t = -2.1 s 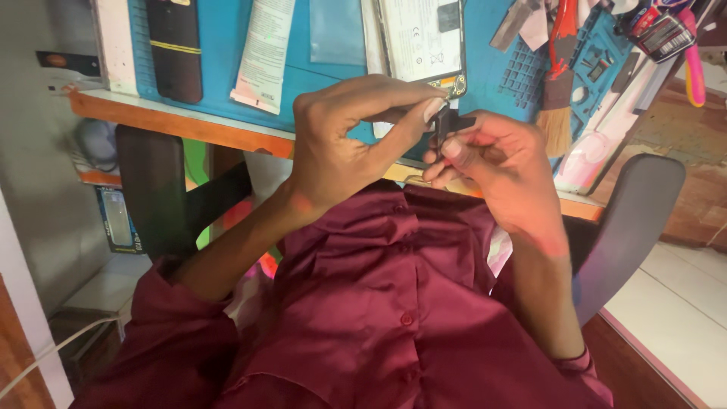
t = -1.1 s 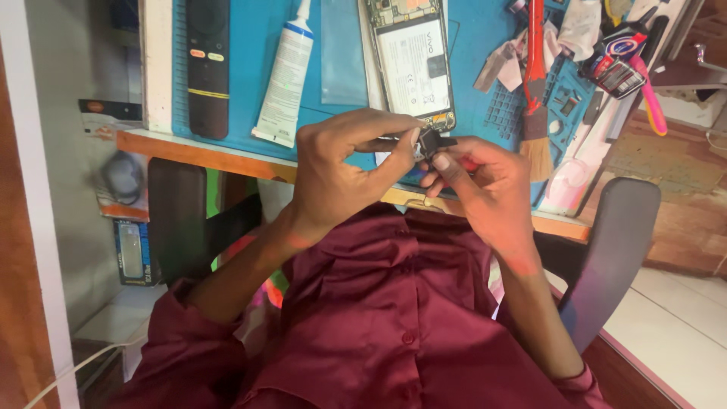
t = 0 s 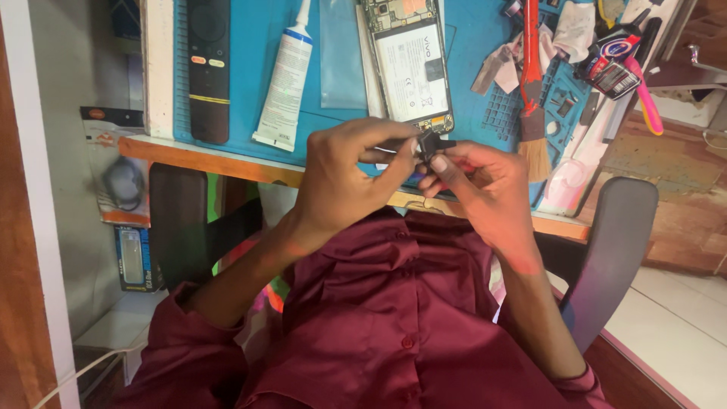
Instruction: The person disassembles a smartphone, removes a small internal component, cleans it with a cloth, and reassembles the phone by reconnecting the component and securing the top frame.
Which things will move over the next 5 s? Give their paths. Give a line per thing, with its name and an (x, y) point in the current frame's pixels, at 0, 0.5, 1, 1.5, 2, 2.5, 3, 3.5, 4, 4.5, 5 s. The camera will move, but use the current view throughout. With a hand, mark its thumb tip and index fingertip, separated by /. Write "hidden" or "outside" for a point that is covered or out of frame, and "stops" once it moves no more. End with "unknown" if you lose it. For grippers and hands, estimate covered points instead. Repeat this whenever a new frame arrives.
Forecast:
small black speaker module: (428, 143) (423, 148) (421, 148) (423, 148) (426, 141) (413, 142) (413, 151) (415, 157) (428, 139) (426, 143) (418, 155)
left hand: (414, 142)/(414, 128) (406, 132)/(409, 127) (404, 133)/(407, 126) (406, 138)/(412, 125) (416, 164)/(420, 149) (409, 158)/(412, 136) (406, 145)/(407, 136) (407, 140)/(405, 139) (420, 146)/(419, 129) (421, 151)/(419, 131) (417, 140)/(421, 112)
right hand: (437, 159)/(426, 158) (433, 171)/(426, 168) (433, 168)/(426, 160) (435, 167)/(428, 162) (450, 147)/(447, 128) (433, 144)/(431, 134) (420, 145)/(427, 132) (420, 148)/(430, 133) (434, 137)/(443, 128) (435, 142)/(442, 131) (437, 137)/(435, 126)

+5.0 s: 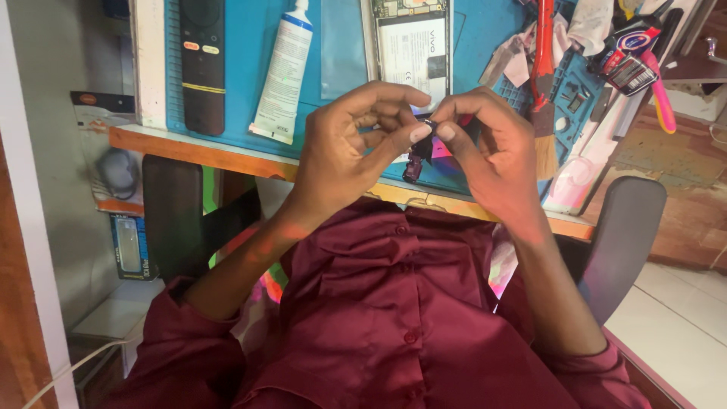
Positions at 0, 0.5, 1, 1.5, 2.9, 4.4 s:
small black speaker module: (421, 148) (421, 145) (423, 141) (423, 138) (411, 132) (409, 125)
left hand: (421, 132)/(426, 103) (418, 132)/(416, 87) (420, 133)/(423, 104) (418, 133)/(421, 110) (404, 119)/(402, 105) (399, 122)/(396, 109)
right hand: (441, 129)/(439, 117) (440, 125)/(439, 114) (442, 126)/(439, 114) (434, 131)/(435, 121) (438, 267)/(437, 244) (422, 119)/(426, 107)

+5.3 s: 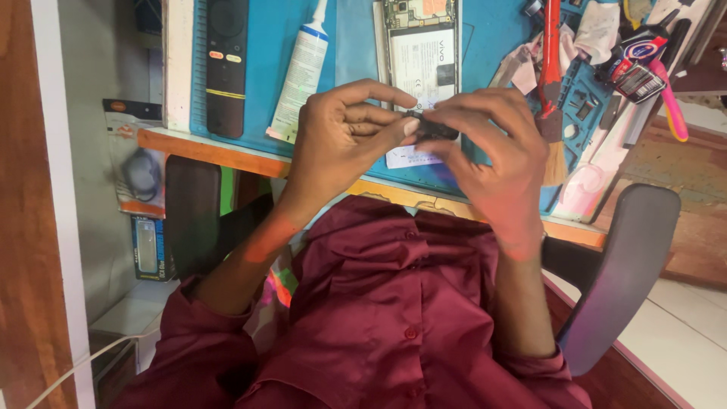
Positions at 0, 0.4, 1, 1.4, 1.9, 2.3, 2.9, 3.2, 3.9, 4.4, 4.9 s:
small black speaker module: (432, 127) (421, 122) (424, 125) (425, 131) (426, 132) (430, 133) (430, 135) (426, 135) stops
right hand: (431, 142)/(441, 117) (432, 133)/(435, 117) (438, 127)/(441, 120) (438, 115)/(435, 107) (439, 117)/(431, 108) (454, 122)/(432, 109) (443, 126)/(432, 112) (438, 116)/(431, 111) (426, 125)/(425, 118) (425, 128)/(423, 119) (431, 130)/(425, 114)

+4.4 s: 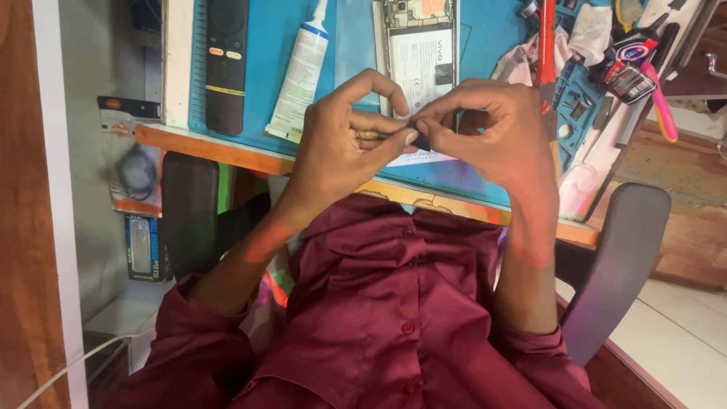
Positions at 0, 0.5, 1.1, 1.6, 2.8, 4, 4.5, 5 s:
left hand: (413, 132)/(401, 108) (410, 133)/(412, 107) (406, 119)/(407, 104) (404, 120)/(406, 106) (406, 116)/(408, 102) (405, 116)/(405, 110) (395, 138)/(409, 119) (392, 137)/(395, 112)
right hand: (425, 126)/(423, 117) (430, 129)/(424, 112) (432, 117)/(427, 105) (430, 116)/(423, 108) (432, 122)/(427, 113) (450, 128)/(455, 115) (449, 133)/(452, 121) (445, 131)/(455, 121)

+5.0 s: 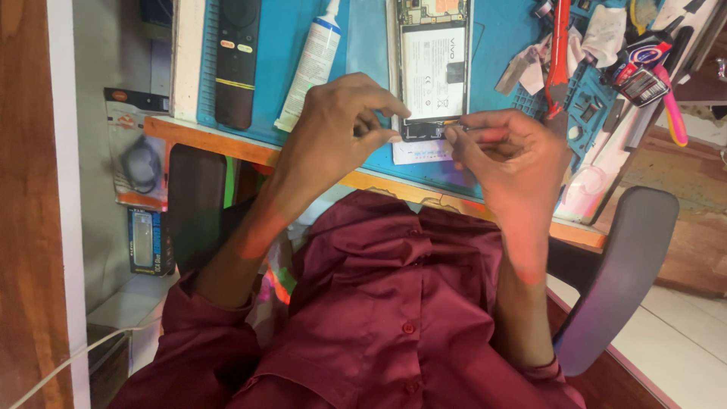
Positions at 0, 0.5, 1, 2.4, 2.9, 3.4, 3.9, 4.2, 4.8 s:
small black speaker module: (425, 131) (423, 131) (430, 131) (433, 131) (426, 130) (428, 119) (544, 124) (522, 50) (512, 18)
opened Vivo smartphone: (434, 60) (434, 60) (434, 60) (434, 60) (432, 55) (436, 30) (453, 100) (450, 135) (469, 176)
white printed paper packet: (426, 90) (426, 90) (426, 90) (426, 90) (426, 90) (428, 61) (493, 88) (483, 88) (503, 64)
left hand: (398, 136)/(402, 111) (408, 127)/(397, 104) (412, 132)/(425, 117) (431, 122)/(423, 113) (416, 112)/(402, 76) (402, 110)/(399, 14) (449, 130)/outside (470, 135)/outside (468, 156)/outside
right hand: (453, 131)/(463, 121) (446, 131)/(463, 121) (450, 134)/(465, 123) (450, 129)/(460, 129) (456, 125)/(468, 114) (437, 102)/(455, 100) (507, 125)/(506, 84) (494, 88)/(487, 32) outside

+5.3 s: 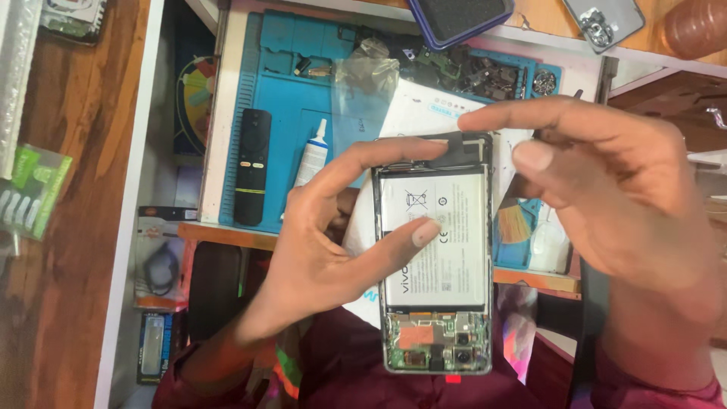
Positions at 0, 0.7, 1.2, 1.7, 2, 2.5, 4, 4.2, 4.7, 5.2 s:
small black speaker module: (445, 150) (441, 150) (432, 151) (421, 161) (415, 163) (413, 166) (411, 183) (414, 182) (410, 182) (415, 184)
opened Vivo smartphone: (434, 252) (434, 250) (430, 240) (418, 245) (418, 250) (415, 255) (410, 244) (412, 244) (409, 244) (416, 244)
white printed paper packet: (432, 199) (431, 197) (434, 194) (423, 199) (411, 208) (406, 213) (388, 213) (391, 214) (387, 214) (397, 216)
left hand: (429, 233)/(431, 155) (428, 228)/(417, 159) (400, 183)/(383, 152) (395, 178)/(368, 164) (387, 174)/(372, 144) (386, 181)/(364, 162) (398, 186)/(397, 156) (401, 189)/(404, 169) (398, 189)/(399, 167) (402, 197)/(405, 167)
right hand: (509, 159)/(483, 123) (479, 164)/(480, 121) (471, 158)/(479, 116) (459, 166)/(465, 127) (455, 168)/(458, 131) (450, 170)/(451, 138) (449, 194)/(439, 148) (448, 192)/(441, 154) (444, 191)/(436, 155) (440, 193)/(439, 159)

